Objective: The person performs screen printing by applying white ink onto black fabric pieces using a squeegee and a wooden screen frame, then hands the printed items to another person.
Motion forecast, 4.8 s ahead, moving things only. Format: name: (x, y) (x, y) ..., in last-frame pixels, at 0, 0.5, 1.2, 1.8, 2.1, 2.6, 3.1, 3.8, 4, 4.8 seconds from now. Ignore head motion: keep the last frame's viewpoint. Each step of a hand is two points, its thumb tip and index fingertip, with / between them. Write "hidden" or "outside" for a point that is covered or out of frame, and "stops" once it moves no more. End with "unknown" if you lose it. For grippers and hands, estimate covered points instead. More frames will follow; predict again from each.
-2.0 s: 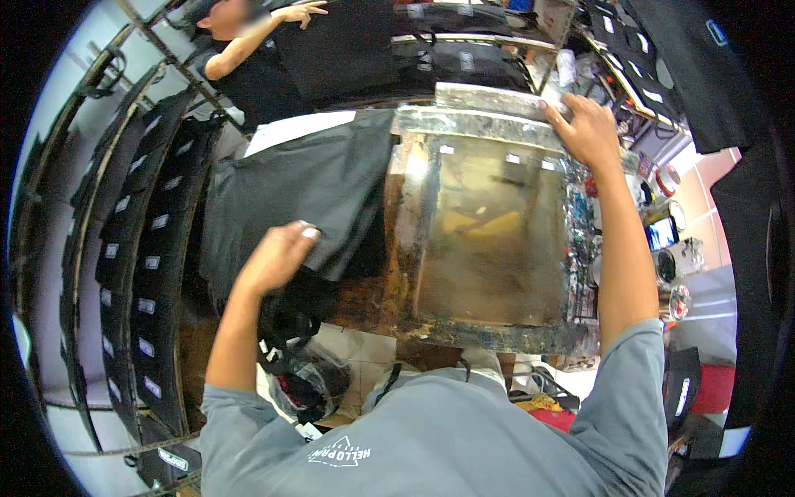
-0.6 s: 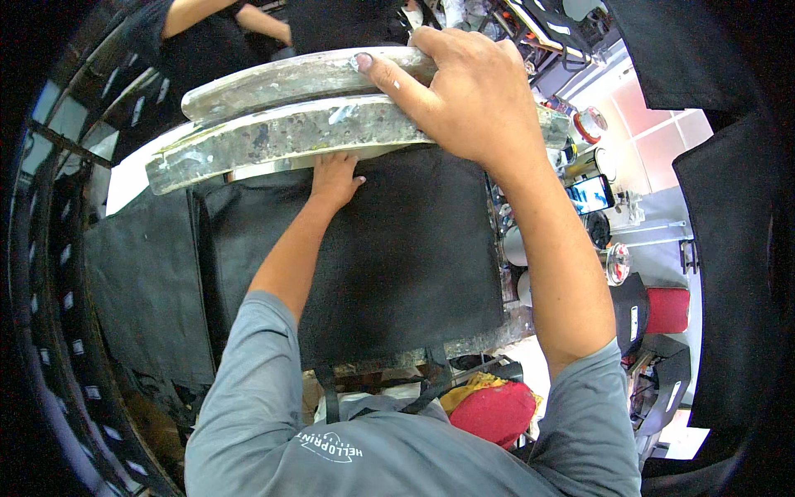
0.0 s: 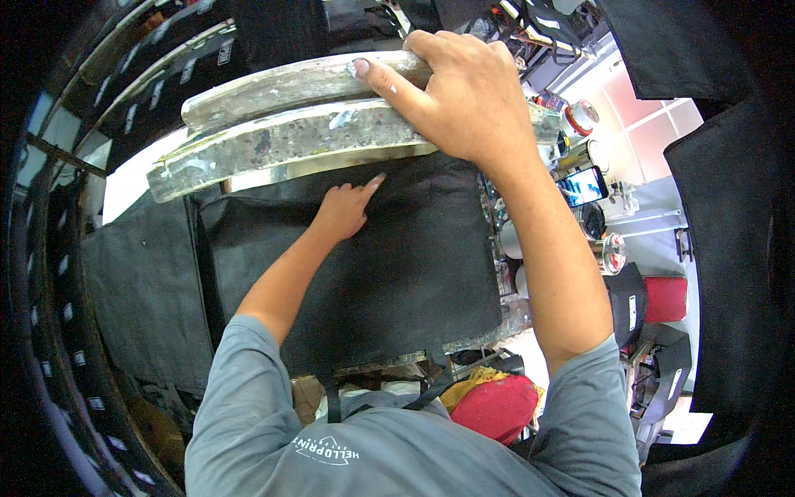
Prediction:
wooden screen printing frame: (345, 133) (343, 135) (343, 135) (302, 119) (296, 125) (327, 111) (327, 112) (325, 110) (324, 115) (355, 94)
wooden squeegee: (325, 82) (324, 85) (322, 83) (317, 58) (306, 59) (318, 51) (316, 53) (314, 52) (310, 55) (338, 42)
black fabric tote bag: (354, 267) (360, 268) (363, 269) (365, 271) (364, 267) (353, 258) (355, 247) (347, 244) (349, 247) (362, 241)
left hand: (365, 218)/(366, 195) (430, 175)/(423, 170) (454, 182)/(448, 177) (461, 170)/(456, 166) (462, 157)/(460, 153) (419, 198)/(409, 168) (412, 172)/(398, 145) (337, 162)/(307, 142) (341, 168)/(306, 140) (446, 191)/(435, 149)
right hand: (365, 76)/(419, 57) (365, 80)/(424, 69) (363, 80)/(426, 66) (384, 42)/(431, 44) (379, 40)/(430, 47) (372, 40)/(432, 52) (363, 35)/(424, 51) (370, 41)/(429, 40) (371, 42)/(428, 42) (366, 27)/(435, 45)

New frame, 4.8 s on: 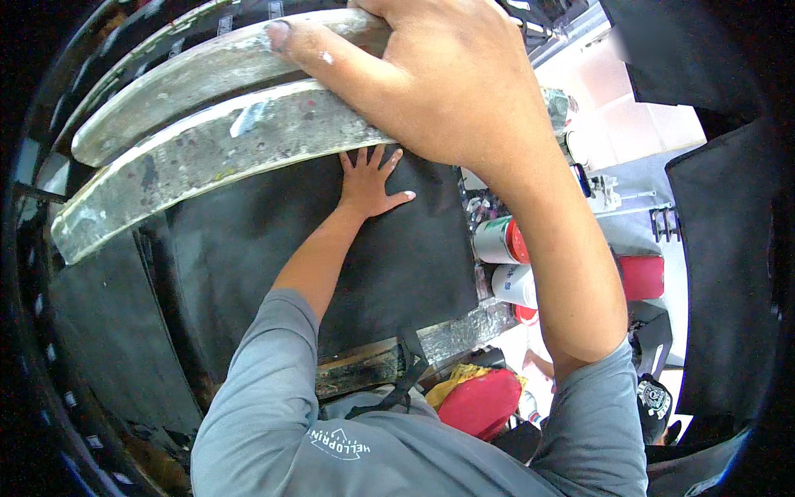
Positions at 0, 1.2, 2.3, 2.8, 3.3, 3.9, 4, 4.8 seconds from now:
wooden screen printing frame: (286, 130) (307, 214) (310, 213) (310, 213) (310, 213) (310, 213) (310, 213) (303, 217)
wooden squeegee: (248, 65) (302, 233) (298, 171) (303, 194) (314, 245) (327, 293) (327, 294) (321, 287)
black fabric tote bag: (325, 255) (326, 343) stops
left hand: (411, 196)/(398, 150) (220, 331)/(267, 304) (257, 298)/(255, 310) (278, 210)/(256, 203) (288, 262)/(265, 254) (285, 324)/(233, 294) (282, 329)/(231, 299) (246, 325)/(191, 291)
right hand: (283, 37)/(396, 49) (356, 236)/(360, 196) (344, 175)/(340, 151) (345, 194)/(344, 177) (357, 240)/(354, 231) (357, 289)/(363, 267) (357, 293)/(363, 270) (344, 283)/(375, 241)

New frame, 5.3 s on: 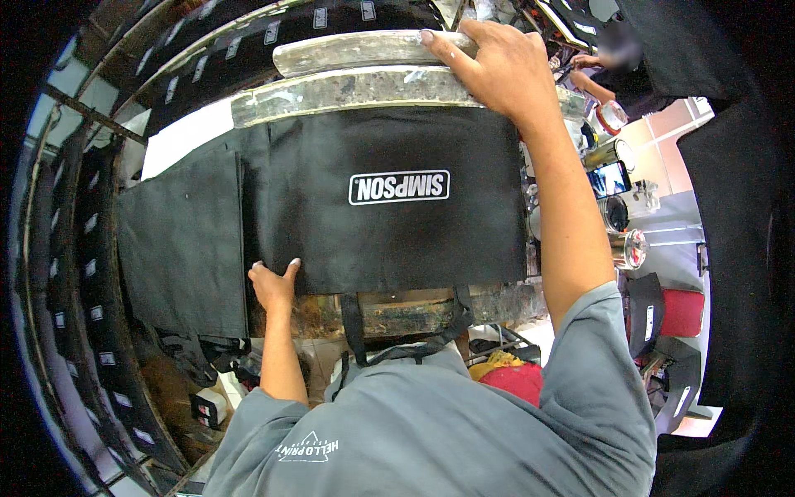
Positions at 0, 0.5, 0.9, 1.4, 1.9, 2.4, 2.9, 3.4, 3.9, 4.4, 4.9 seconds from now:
wooden screen printing frame: (404, 92) (404, 85) (392, 98) (389, 89) (394, 80) (404, 75) (394, 72) (392, 81) (407, 76) (414, 104) (410, 97)
wooden squeegee: (391, 48) (381, 46) (394, 62) (400, 57) (413, 50) (406, 45) (410, 37) (402, 47) (392, 44) (391, 62) (391, 52)
black fabric tote bag: (388, 205) (321, 216) (228, 188) (237, 189) stops
black fabric tote bag: (183, 246) (183, 246) (183, 246) (183, 246) (183, 246) (183, 246) (183, 246) (178, 253) (270, 240) (381, 229) (380, 232)
left hand: (294, 263)/(257, 262) (185, 207)/(174, 199) (112, 179)/(90, 172) (370, 342)/(363, 319) (335, 325)/(326, 323) (340, 311)/(330, 310) (257, 254)/(233, 249) (203, 248)/(202, 243) (425, 231)/(422, 206) (428, 177)/(423, 168) (470, 214)/(463, 216)
right hand: (428, 47)/(471, 42) (438, 38)/(479, 39) (448, 64)/(479, 57) (454, 62)/(486, 57) (471, 52)/(493, 40) (465, 47)/(493, 41) (470, 38)/(496, 40) (461, 51)/(491, 43) (441, 45)/(480, 37) (424, 57)/(468, 51) (425, 48)/(468, 40)

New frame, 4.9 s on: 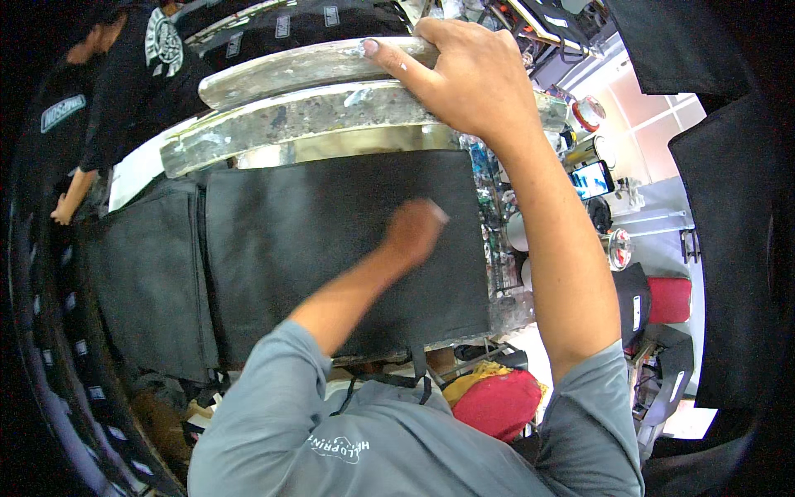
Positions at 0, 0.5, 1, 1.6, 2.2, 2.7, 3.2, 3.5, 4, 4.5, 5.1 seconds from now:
wooden screen printing frame: (360, 117) (351, 104) (338, 56) (353, 158) (363, 184) (366, 183) (359, 184) stops
wooden squeegee: (335, 66) (334, 56) (328, 22) (354, 147) (366, 236) (353, 145) (358, 157) (361, 190) (371, 242) stops
black fabric tote bag: (348, 255) (351, 248) (365, 229) (365, 302) stops
left hand: (442, 229)/(435, 231) (409, 205)/(388, 162) (428, 178)/(407, 138) (171, 291)/(259, 221) (275, 287)/(321, 281) (293, 273)/(322, 306) (339, 170)/(316, 159) (341, 206)/(318, 194) (352, 254)/(328, 239) (317, 301)/(283, 267) (314, 296)/(286, 270)
right hand: (372, 57)/(427, 42) (371, 50)/(430, 41) outside/(439, 32) (395, 153)/(425, 119) (410, 243)/(410, 222) (392, 156)/(391, 131) (397, 165)/(395, 149) (401, 194)/(399, 180) (415, 243)/(410, 227) (390, 265)/(413, 241) (391, 265)/(412, 241)

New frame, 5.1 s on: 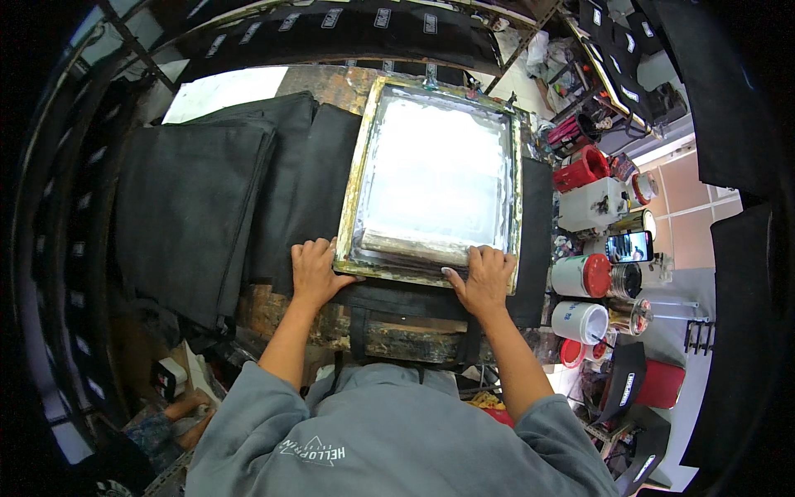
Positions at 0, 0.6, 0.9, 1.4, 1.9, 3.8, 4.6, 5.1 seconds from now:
wooden screen printing frame: (432, 184) (438, 179) (447, 144) (438, 136) (457, 106) hidden (468, 98) (470, 96)
wooden squeegee: (429, 246) (440, 238) (465, 154) (476, 84) (489, 78) hidden (496, 70) (491, 65)
black fabric tote bag: (400, 298) (400, 298) (400, 298) (412, 238) (259, 222) (174, 232) stops
left hand: (355, 278)/(337, 243) (361, 263)/(330, 221) (336, 212)/(296, 183) (310, 219)/(299, 215) (164, 213)/(156, 194) (267, 379)/(264, 380) (307, 364)/(300, 370) (306, 234)/(302, 226)
right hand: (445, 270)/(471, 254) (462, 264)/(493, 243) (513, 178)/(551, 171) (543, 102)/(575, 110) (561, 101)/(581, 95) unknown

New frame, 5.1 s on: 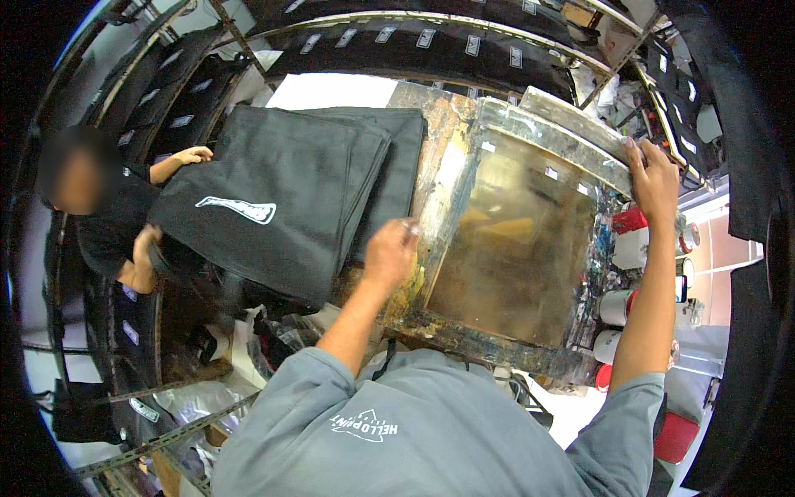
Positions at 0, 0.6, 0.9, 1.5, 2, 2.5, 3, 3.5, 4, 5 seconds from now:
wooden screen printing frame: (555, 140) (556, 134) (554, 135) (555, 135) (556, 145) (572, 184) (572, 153) (576, 138) (573, 132) (548, 203)
wooden squeegee: (579, 122) (578, 115) (576, 114) (582, 116) (573, 122) (575, 161) (579, 116) (585, 107) (586, 105) (535, 223)
black fabric tote bag: hidden (291, 193) (291, 186) (296, 189) (290, 189) (290, 175) (402, 213) (449, 227) (487, 239) (505, 288)
left hand: (414, 232)/(410, 225) (339, 224)/(333, 215) (332, 215)/(325, 212) (288, 209)/(285, 207) (338, 253)/(322, 249) (311, 219)/(303, 218) (513, 268)/(506, 264) unknown
right hand: (626, 145)/(640, 150) (626, 139)/(641, 151) (625, 139)/(641, 140) (631, 140)/(640, 149) (618, 143)/(636, 145) (600, 170)/(622, 177) (617, 133)/(632, 146) (626, 112)/(640, 140) (623, 113)/(638, 143) (563, 245)/(584, 222)

